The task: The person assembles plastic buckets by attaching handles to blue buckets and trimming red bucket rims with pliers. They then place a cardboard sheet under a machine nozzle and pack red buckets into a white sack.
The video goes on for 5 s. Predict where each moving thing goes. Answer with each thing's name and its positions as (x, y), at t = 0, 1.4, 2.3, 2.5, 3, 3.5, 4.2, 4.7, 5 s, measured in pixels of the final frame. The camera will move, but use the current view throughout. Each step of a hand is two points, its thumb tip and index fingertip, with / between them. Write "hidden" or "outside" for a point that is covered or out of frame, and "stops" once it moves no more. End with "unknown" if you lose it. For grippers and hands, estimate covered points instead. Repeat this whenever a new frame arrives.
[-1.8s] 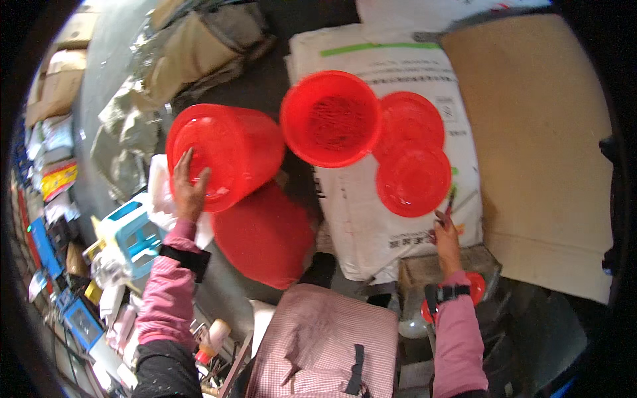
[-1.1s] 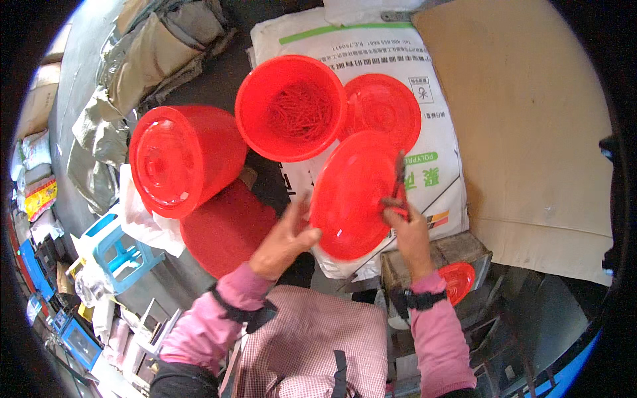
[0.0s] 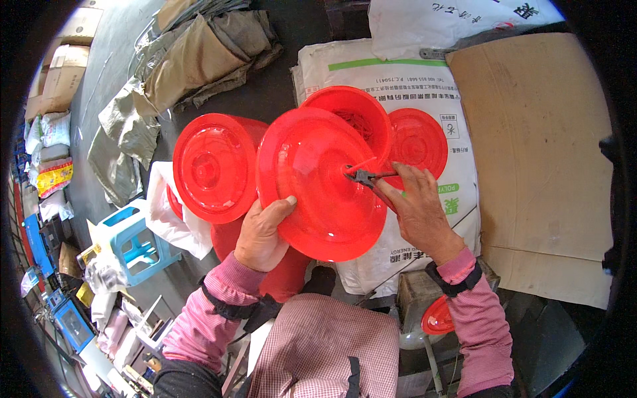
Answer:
red plastic lid: (321, 184) (294, 185) (289, 212) hidden hidden hidden hidden hidden hidden
red plastic lid: (414, 147) (414, 147) (339, 210) (315, 217) (312, 210) (306, 203) (345, 139) (225, 149) (210, 169)
red-handled cutting pliers: (371, 182) (428, 165) (415, 237) (387, 233) (367, 218) (359, 207) (390, 222) (401, 227) (399, 230)
left hand: (292, 202)/(298, 180) (274, 219)/(277, 203) (308, 268)/(318, 240) (298, 263)/(296, 233) (270, 244)/(273, 217) (284, 237)/(284, 206) (351, 197)/(358, 163) (183, 196)/(180, 177) (181, 200)/(179, 188)
right hand: (403, 203)/(382, 181) (433, 186)/(437, 169) (425, 263)/(416, 238) (407, 260)/(391, 232) (397, 245)/(378, 218) (388, 241)/(369, 212) (367, 185)/(357, 196) (393, 236)/(386, 243) (389, 237)/(393, 245)

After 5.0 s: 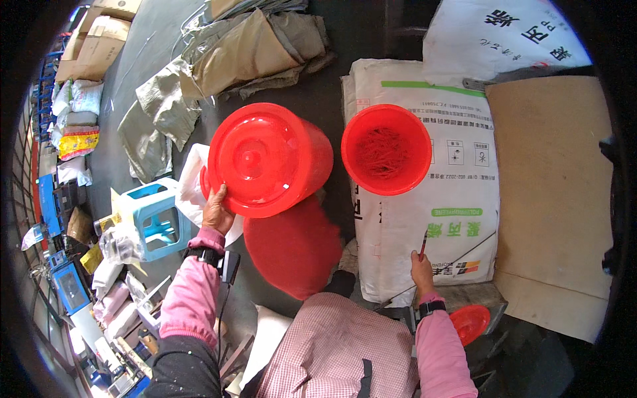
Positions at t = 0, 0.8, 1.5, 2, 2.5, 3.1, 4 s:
red plastic lid: (259, 159) (263, 158) (272, 170) (272, 170) hidden hidden hidden
large cardboard sheet: (550, 204) (550, 204) (550, 204) (550, 204) (550, 204) hidden (554, 273)
left hand: (223, 185)/(222, 173) (275, 183)/(266, 151) (449, 364)/(486, 337) (356, 253)/(359, 232) (473, 235)/(479, 220) (559, 364)/(565, 347) unknown
right hand: (413, 251)/(414, 259) (403, 297)/(413, 288) (489, 336)/(458, 299) (559, 354)/(560, 330) unknown

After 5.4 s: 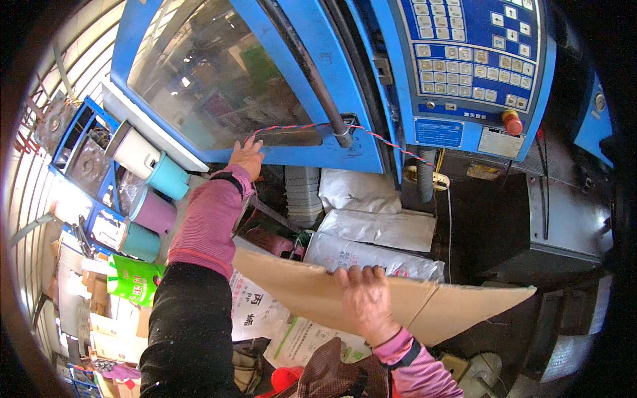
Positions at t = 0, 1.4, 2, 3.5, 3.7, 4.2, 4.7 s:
large cardboard sheet: (368, 301) (370, 260) (375, 263) (374, 241) (378, 234) (388, 235) (388, 235)
twisted red and blue power cord: (289, 127) (276, 134) (272, 130) (261, 148) (274, 149) (174, 239) (174, 239)
left hand: (256, 165)/(259, 155) (222, 164)/(219, 153) (222, 159)/(216, 159) (232, 188)/(230, 186) (249, 191)/(253, 179) (299, 270)/(305, 262) (272, 383)/(273, 377)
right hand: (346, 287)/(346, 280) (403, 221)/(408, 210) (411, 238)/(418, 231) (373, 196)/(379, 186) (383, 191)/(381, 174) (393, 280)/(393, 260) (383, 329)/(382, 317)

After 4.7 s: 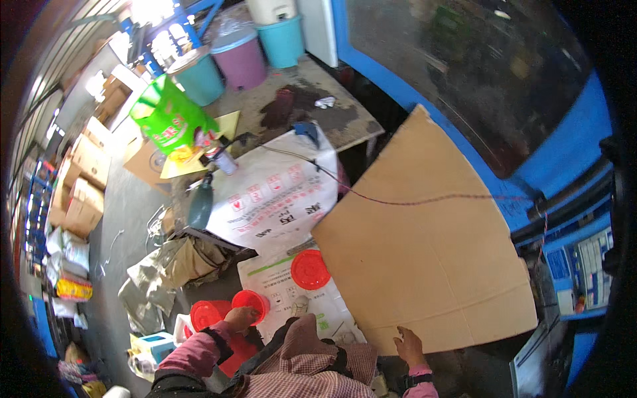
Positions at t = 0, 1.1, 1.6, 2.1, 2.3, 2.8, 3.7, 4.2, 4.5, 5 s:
dark green gooseneck lamp: (200, 206) (203, 208) (215, 212) (222, 198) (222, 194) (219, 196) (215, 196) (226, 198) (230, 194) (230, 194)
left hand: (256, 320)/(258, 313) (196, 227)/(212, 231) (210, 242)/(226, 243) (222, 230)/(244, 235) (213, 226)/(240, 229) (219, 230)/(244, 236) (223, 227)/(244, 232) (219, 236)/(236, 235) (225, 262)/(235, 265) (284, 277)/(288, 281)
right hand: (394, 339)/(399, 327) (258, 147)/(251, 135) (260, 144)/(256, 131) (253, 130)/(260, 126) (248, 132)/(256, 132) (244, 155)/(259, 164) (237, 162)/(248, 173) (258, 162)/(266, 170) (365, 250)/(371, 250) (454, 344)/(457, 343)

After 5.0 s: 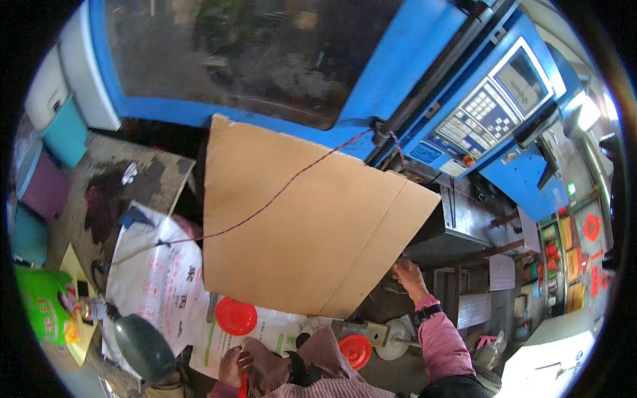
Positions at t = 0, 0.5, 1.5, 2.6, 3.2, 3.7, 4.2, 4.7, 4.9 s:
large cardboard sheet: (304, 221) (303, 228) (314, 229) (315, 206) (327, 204) (354, 194) stops
twisted red and blue power cord: (294, 179) (294, 179) (294, 179) (294, 179) (294, 179) (294, 179) (313, 138) (329, 134) (329, 135)
left hand: (235, 349)/(240, 348) (304, 298)/(300, 296) (383, 193)/(384, 172) (380, 196)/(382, 175) (379, 196)/(381, 175) (352, 181)/(342, 164) (322, 146)/(320, 141) (340, 139)/(339, 132) (341, 139)/(340, 133)
right hand: (395, 265)/(396, 261) (409, 193)/(416, 179) (403, 187)/(404, 189) (387, 175)/(387, 173) (388, 176)/(387, 173) (385, 179)/(386, 174) (387, 180)/(388, 179) stops

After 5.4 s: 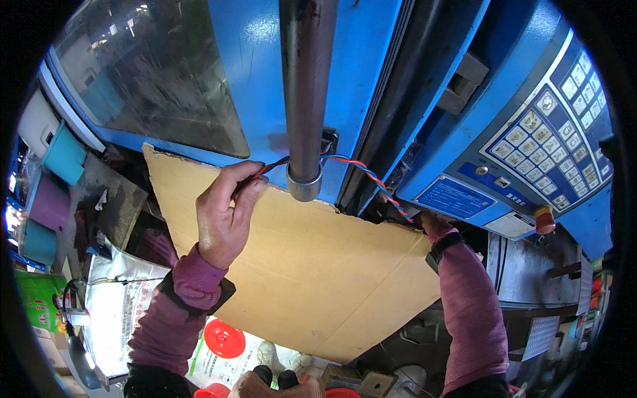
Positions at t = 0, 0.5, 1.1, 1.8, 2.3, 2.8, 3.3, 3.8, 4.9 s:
large cardboard sheet: (297, 263) (297, 263) (297, 263) (297, 263) (307, 282) (296, 343) (296, 318) (286, 269) (310, 266)
twisted red and blue power cord: (271, 166) (281, 161) (283, 159) (273, 161) (262, 156) (246, 148) (246, 153) (190, 203) (190, 203)
left hand: (258, 180)/(256, 162) (270, 171)/(275, 155) (280, 173)/(288, 152) (261, 181)/(263, 153) (256, 168)/(262, 152) (247, 168)/(251, 146) (220, 206)/(229, 154) (247, 379)/(245, 366) (194, 383)/(197, 380)
right hand: (415, 215)/(415, 214) (415, 212)/(414, 212) (415, 212)/(412, 211) (421, 220)/(423, 216) (411, 273)/(426, 274) (395, 374)/(418, 373) (408, 324)/(428, 321) (419, 250)/(431, 226) outside

